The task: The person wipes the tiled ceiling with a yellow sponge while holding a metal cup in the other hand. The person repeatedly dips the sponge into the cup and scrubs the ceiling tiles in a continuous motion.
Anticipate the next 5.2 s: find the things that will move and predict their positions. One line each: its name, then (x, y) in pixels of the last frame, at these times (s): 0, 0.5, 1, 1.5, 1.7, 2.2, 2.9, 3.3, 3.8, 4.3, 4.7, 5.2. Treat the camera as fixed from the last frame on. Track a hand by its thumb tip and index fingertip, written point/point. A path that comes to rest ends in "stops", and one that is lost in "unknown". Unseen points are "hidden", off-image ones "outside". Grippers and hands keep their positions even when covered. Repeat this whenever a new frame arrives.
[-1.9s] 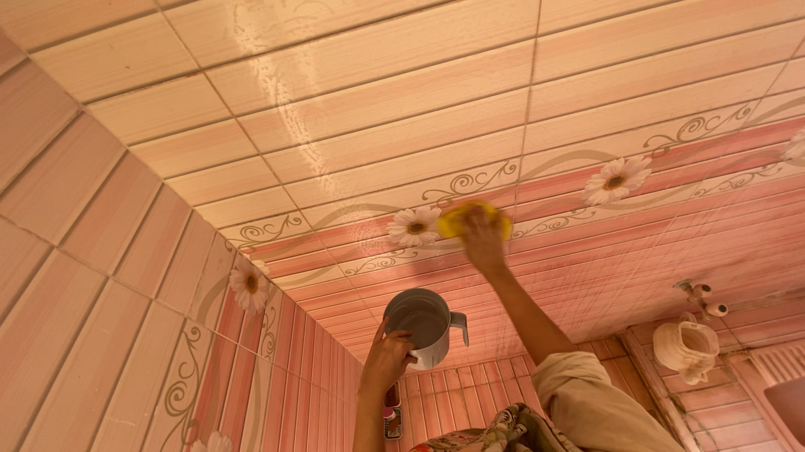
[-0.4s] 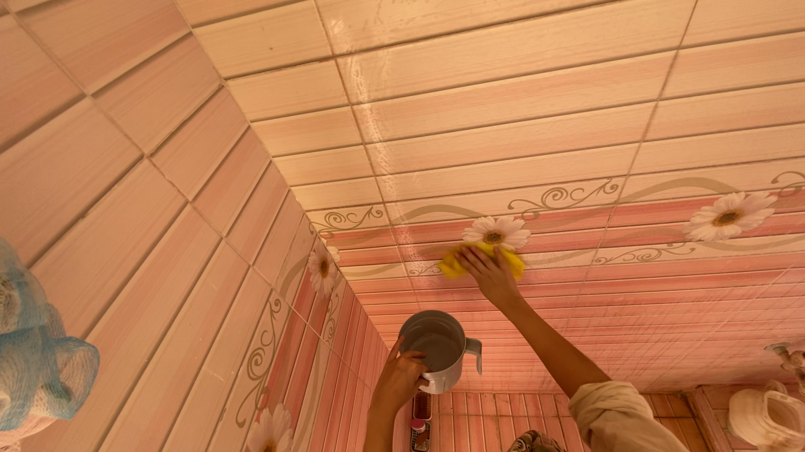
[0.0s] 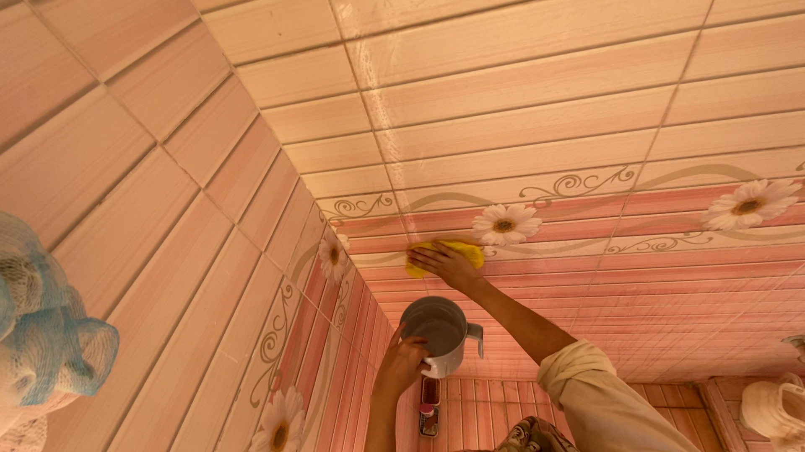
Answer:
yellow scrubbing sponge: (444, 257) (473, 184) (526, 174) (538, 178) (614, 131) (741, 131) outside outside outside outside outside outside
gray mug with handle: (434, 335) (453, 296) (488, 288) (515, 297) (530, 299) (645, 291) (725, 295) (733, 289) (759, 293) outside outside outside
left hand: (425, 366)/(428, 363) (436, 328)/(440, 320) (462, 317)/(469, 309) (487, 325)/(492, 316) (504, 325)/(511, 317) (618, 316)/(622, 312) (700, 324)/(702, 321) (706, 320)/(712, 316) (730, 323)/(733, 317) outside outside outside
right hand: (437, 267)/(411, 256) (470, 198)/(449, 174) (523, 184)/(493, 163) (531, 184)/(509, 162) (596, 147)/(605, 110) (706, 148)/(734, 107) outside outside outside outside outside outside

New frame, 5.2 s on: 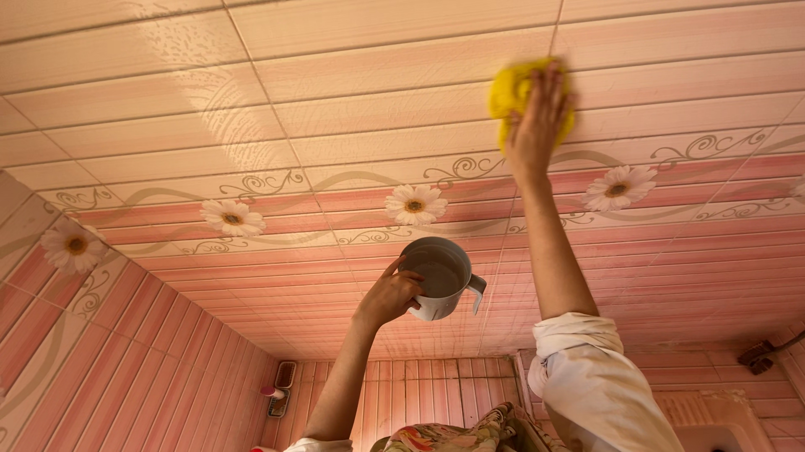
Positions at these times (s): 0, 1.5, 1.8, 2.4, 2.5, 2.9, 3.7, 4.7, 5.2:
yellow scrubbing sponge: (531, 103) (533, 82) (460, 71) (296, 48) (298, 48) (375, 38) (574, 26) (311, 98) (382, 98)
gray mug with handle: (435, 276) (420, 281) (403, 281) (379, 270) (378, 269) (387, 272) (417, 272) (357, 268) (388, 269)
left hand: (416, 307)/(419, 300) (411, 310)/(417, 305) (396, 311)/(402, 307) (372, 300)/(378, 294) (372, 300)/(377, 294) (379, 301)/(384, 297) (404, 301)/(410, 301) (350, 299)/(354, 295) (378, 299)/(383, 296)
right hand: (515, 107)/(541, 71) (518, 84)/(545, 43) (451, 79)/(445, 36) (285, 62)/(239, 33) (287, 63)/(245, 33) (363, 45)/(333, 13) (562, 34)/outside (297, 108)/(267, 83) (377, 104)/(346, 79)

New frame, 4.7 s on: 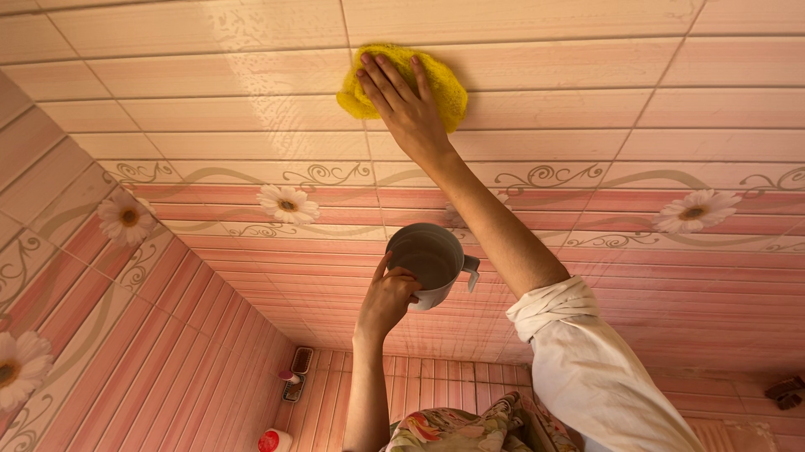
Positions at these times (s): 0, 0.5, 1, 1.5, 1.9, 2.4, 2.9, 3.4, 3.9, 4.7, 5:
yellow scrubbing sponge: (404, 87) (477, 91) (626, 81) (619, 88) (392, 101) (403, 120) (537, 121) (649, 123) (433, 159) (428, 158) (513, 160)
gray mug with handle: (424, 264) (456, 267) (479, 273) (463, 256) (404, 226) (388, 237) (428, 245) (446, 248) (404, 260) (394, 255) (428, 261)
left hand: (416, 294)/(420, 291) (444, 296)/(450, 293) (467, 303)/(470, 300) (449, 289)/(454, 283) (396, 261)/(399, 252) (384, 271)/(385, 260) (422, 279)/(426, 267) (439, 284)/(441, 272) (399, 294)/(402, 284) (388, 290)/(391, 280) (421, 293)/(426, 283)
right hand: (386, 97)/(363, 68) (469, 97)/(445, 70) (617, 94)/(628, 49) (604, 99)/(627, 61) (372, 116)/(343, 98) (384, 134)/(358, 111) (528, 134)/(512, 105) (636, 136)/(655, 94) (418, 174)/(402, 156) (413, 172)/(395, 150) (505, 173)/(489, 149)

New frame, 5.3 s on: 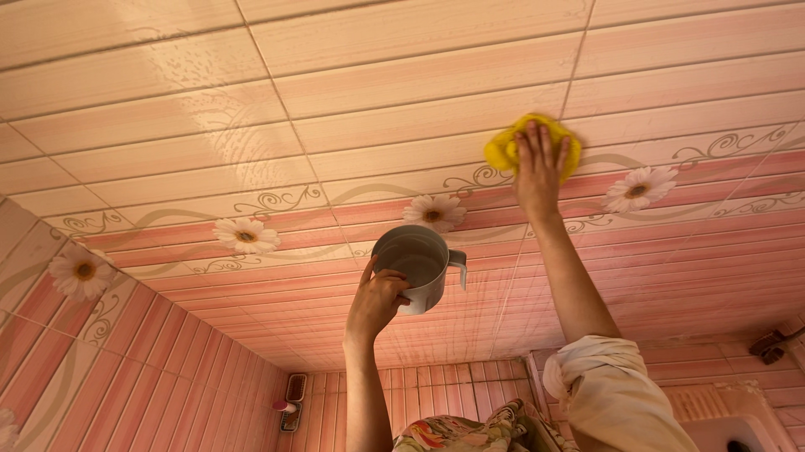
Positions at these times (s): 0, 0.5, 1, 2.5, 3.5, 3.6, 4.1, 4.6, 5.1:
yellow scrubbing sponge: (533, 147) (530, 148) (342, 201) (562, 168) (348, 214) (353, 214) (437, 210) (517, 199) (512, 208)
gray mug with handle: (410, 267) (387, 275) (330, 292) (413, 276) (312, 296) (317, 295) (374, 284) (413, 280) (382, 288)
left hand: (407, 301)/(409, 291) (383, 307)/(388, 300) (328, 326)/(333, 315) (408, 308)/(412, 301) (309, 328)/(312, 321) (314, 327)/(316, 321) (370, 316)/(374, 305) (408, 311)/(411, 301) (377, 320)/(381, 309)
right hand: (521, 158)/(518, 134) (523, 155)/(520, 132) (332, 219)/(304, 208) (546, 182)/(553, 156) (342, 226)/(314, 209) (346, 226)/(319, 210) (435, 219)/(407, 202) (512, 213)/(502, 188) (501, 214)/(527, 194)

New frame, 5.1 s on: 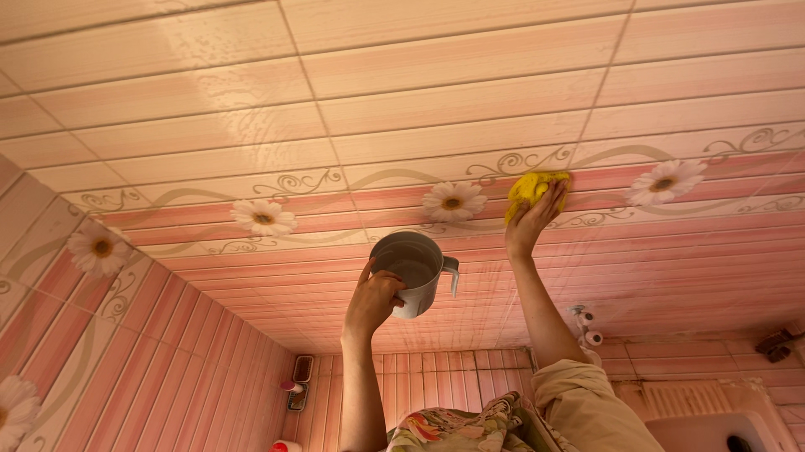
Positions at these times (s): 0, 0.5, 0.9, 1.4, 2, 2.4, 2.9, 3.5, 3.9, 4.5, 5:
yellow scrubbing sponge: (537, 195) (431, 216) (386, 243) (437, 243) (547, 230) (538, 234) (450, 247) (387, 234) (350, 151) (482, 81) (631, 3)
gray mug with handle: (406, 272) (351, 289) (332, 292) (364, 283) (429, 277) (411, 283) (350, 296) (320, 303) (328, 301) (352, 288) (398, 279)
left hand: (401, 303)/(406, 293) (345, 318)/(351, 308) (328, 323)/(335, 312) (361, 314)/(365, 303) (424, 306)/(428, 295) (408, 313)/(413, 303) (346, 328)/(350, 317) (315, 332)/(321, 323) (322, 330)/(329, 319) (348, 317)/(351, 305) (394, 310)/(397, 299)
right hand: (526, 201)/(553, 181) (416, 225)/(434, 203) (367, 262)/(361, 238) (427, 259)/(409, 243) (536, 242)/(539, 217) (526, 235)/(561, 224) (438, 251)/(468, 238) (381, 242)/(368, 219) (344, 170)/(312, 134) unknown

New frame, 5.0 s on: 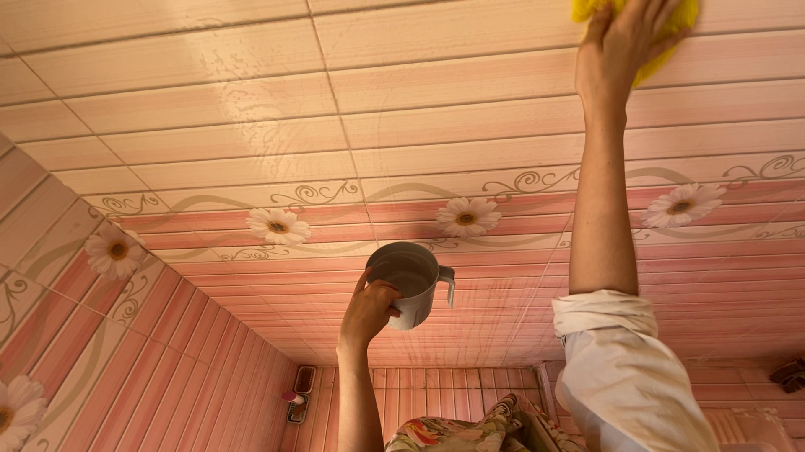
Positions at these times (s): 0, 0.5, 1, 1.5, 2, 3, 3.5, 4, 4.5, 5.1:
yellow scrubbing sponge: (638, 23) (603, 53) (411, 108) (530, 123) (406, 118) (383, 113) (282, 112) (162, 112) (388, 151) hidden
gray mug with handle: (402, 282) (405, 287) (392, 288) (398, 283) (392, 283) (379, 293) (383, 291) (387, 290) (391, 289) hidden
left hand: (397, 314)/(401, 303) (400, 315)/(404, 305) (388, 314)/(392, 304) (393, 311)/(398, 301) (387, 312)/(392, 303) (376, 326)/(380, 314) (378, 337)/(382, 325) (382, 319)/(386, 308) (383, 320)/(387, 311) (404, 340)/(406, 336)
right hand: (604, 8)/outside (575, 50)/(630, 16) (391, 126)/(375, 88) (502, 135)/(515, 93) (386, 142)/(365, 104) (350, 129)/(335, 110) (308, 174)/(296, 162) (287, 90)/(269, 71) (381, 170)/(345, 155) (356, 188)/(335, 172)

